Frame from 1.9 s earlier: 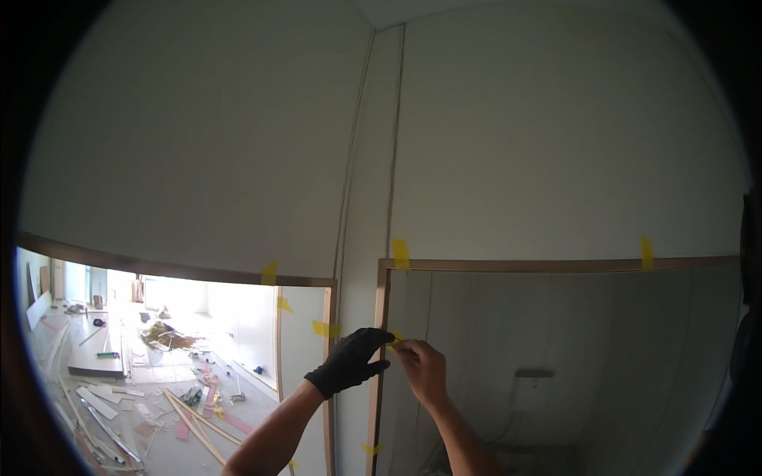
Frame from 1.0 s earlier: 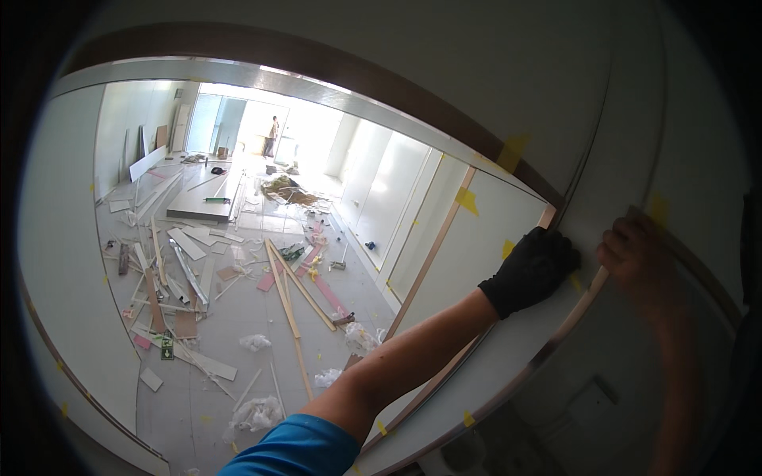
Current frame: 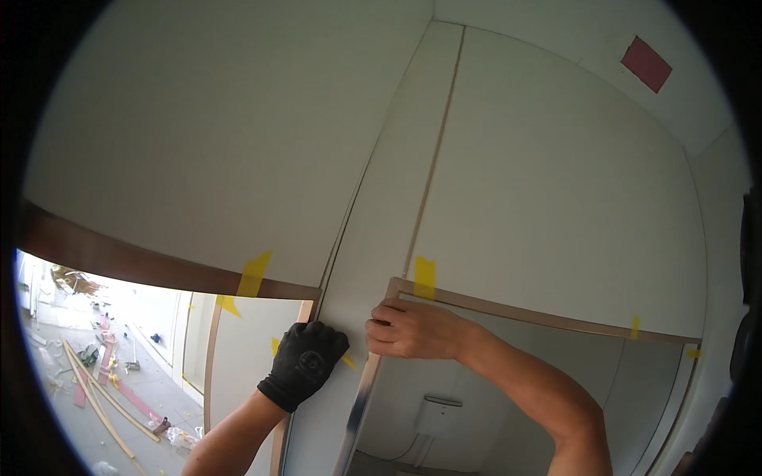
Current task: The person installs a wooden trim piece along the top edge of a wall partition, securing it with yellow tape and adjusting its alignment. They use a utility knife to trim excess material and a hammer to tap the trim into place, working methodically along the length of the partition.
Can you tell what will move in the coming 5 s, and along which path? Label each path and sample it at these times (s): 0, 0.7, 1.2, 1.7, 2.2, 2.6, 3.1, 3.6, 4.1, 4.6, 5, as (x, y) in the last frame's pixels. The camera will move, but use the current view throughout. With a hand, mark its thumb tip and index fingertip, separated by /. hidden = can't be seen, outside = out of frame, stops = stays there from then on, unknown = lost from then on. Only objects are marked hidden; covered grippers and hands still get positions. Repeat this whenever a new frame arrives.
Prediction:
right hand: (390, 336)/(384, 336) (422, 305)/(402, 280) (414, 326)/(419, 318) (378, 354)/(378, 337) (384, 339)/(379, 340) (379, 336)/(384, 340) (376, 334)/(378, 340) (373, 337)/(375, 340) (392, 309)/(387, 309) (389, 305)/(390, 309) (383, 303)/(387, 307)

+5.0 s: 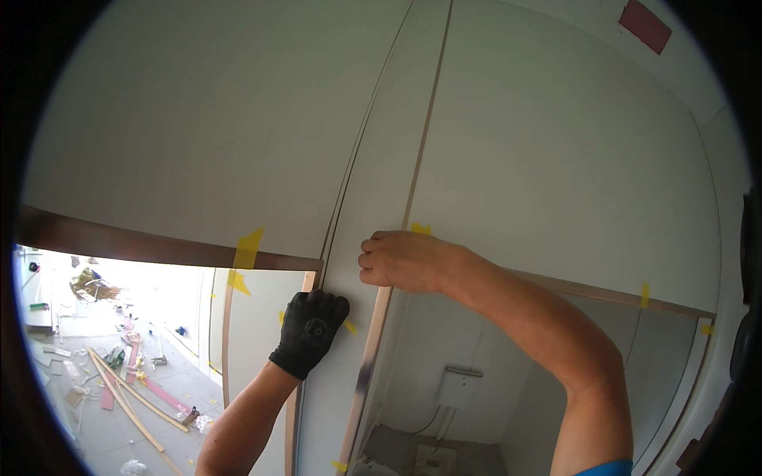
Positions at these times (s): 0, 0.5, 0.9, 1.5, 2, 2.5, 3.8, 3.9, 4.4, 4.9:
short strip of yellow tape: (349, 326) (343, 259) (351, 251) (382, 321) (416, 345) (403, 401) (405, 427) (403, 425) (412, 437) (434, 439)
left hand: (336, 319)/(338, 311) (342, 270)/(347, 265) (351, 253)/(357, 257) (370, 326)/(378, 319) (367, 272)/(361, 247) (361, 236)/(353, 232) (343, 397)/(349, 394) (330, 383)/(340, 375) (346, 353)/(357, 312) (327, 356)/(331, 356)
right hand: (387, 271)/(390, 274) (383, 315)/(396, 293) (348, 329)/(371, 316) (388, 328)/(390, 317) (420, 340)/(423, 336) (407, 393)/(411, 393) (408, 422)/(408, 419) (407, 422)/(407, 417) (414, 430)/(413, 427) (436, 433)/(436, 429)

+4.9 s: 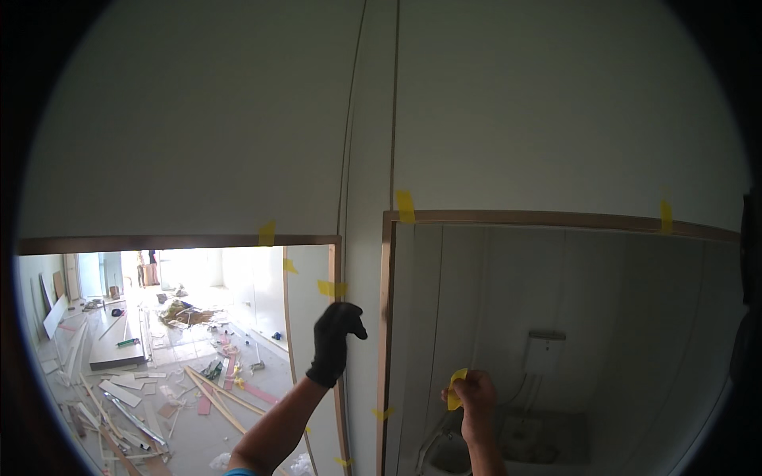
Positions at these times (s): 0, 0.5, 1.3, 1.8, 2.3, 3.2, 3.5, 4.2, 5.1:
short strip of yellow tape: (456, 389) (457, 443) (473, 459) (446, 401) (400, 367) hidden hidden outside outside
left hand: (352, 311)/(357, 312) outside outside (437, 416)/(437, 391) (394, 364)/(408, 338) unknown
right hand: (457, 382)/(460, 379) (458, 437)/(462, 436) (478, 455)/(482, 454) (442, 405)/(446, 400) (408, 362)/(411, 350) unknown

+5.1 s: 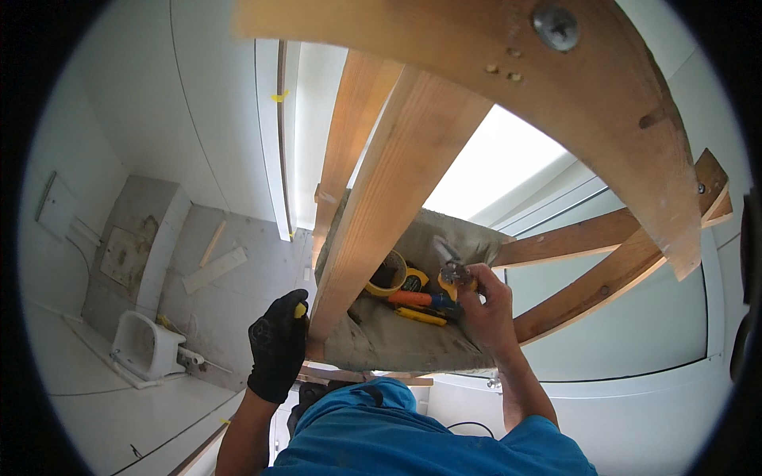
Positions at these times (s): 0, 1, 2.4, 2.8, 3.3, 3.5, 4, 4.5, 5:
short strip of yellow tape: (300, 311) (307, 309) (215, 339) hidden hidden hidden hidden hidden hidden
yellow utility knife: (420, 317) (409, 309) (202, 280) outside hidden hidden hidden hidden hidden
yellow-handled metal snips: (454, 271) (425, 282) hidden hidden hidden hidden hidden hidden hidden
left hand: (301, 319)/(301, 297) (306, 318)/(306, 289) (190, 323)/(180, 294) unknown
right hand: (462, 292)/(460, 277) (423, 319)/(421, 313) (201, 320)/(186, 282) unknown

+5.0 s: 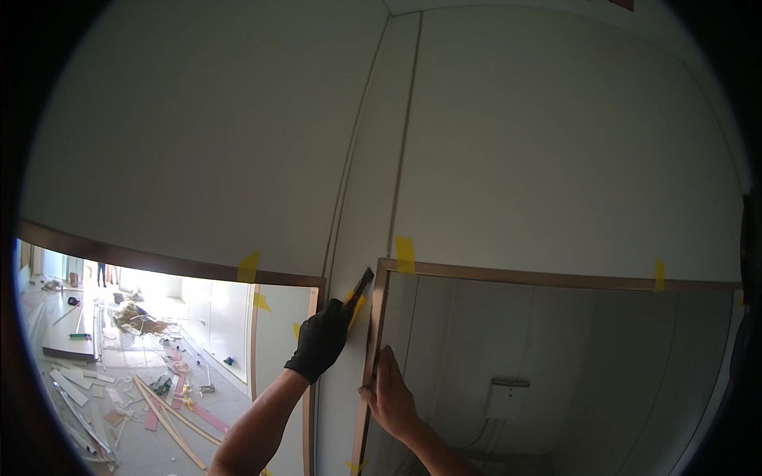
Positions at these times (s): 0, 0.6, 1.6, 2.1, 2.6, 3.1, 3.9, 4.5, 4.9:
right hand: (359, 388)/(383, 352) (358, 389)/(384, 352) (354, 391)/(381, 354) (353, 392)/(381, 354) (353, 392)/(380, 354) (353, 393)/(380, 354) (358, 332)/(387, 322) stops

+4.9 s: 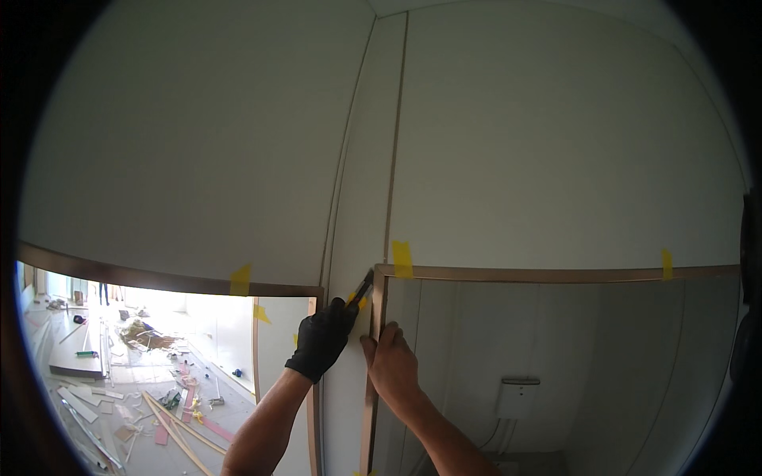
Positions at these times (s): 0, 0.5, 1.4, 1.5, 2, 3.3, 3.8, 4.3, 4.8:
yellow utility knife: (358, 297) (357, 298) (346, 328) (352, 337) (437, 388) (395, 310) (504, 311) (624, 413) hidden
left hand: (342, 322)/(348, 308) (343, 321)/(349, 309) (341, 328)/(342, 335) (342, 335)/(351, 344) (420, 396)/(425, 389) (389, 313)/(372, 303) (391, 302)/(376, 296) (356, 329)/(356, 316) (368, 333)/(369, 319)
right hand: (363, 339)/(391, 328) (363, 335)/(385, 336) (364, 334)/(387, 332) (368, 337)/(386, 334) (449, 375)/(425, 377) (409, 305)/(383, 291) (480, 321)/(492, 308) (621, 395)/(621, 393) outside

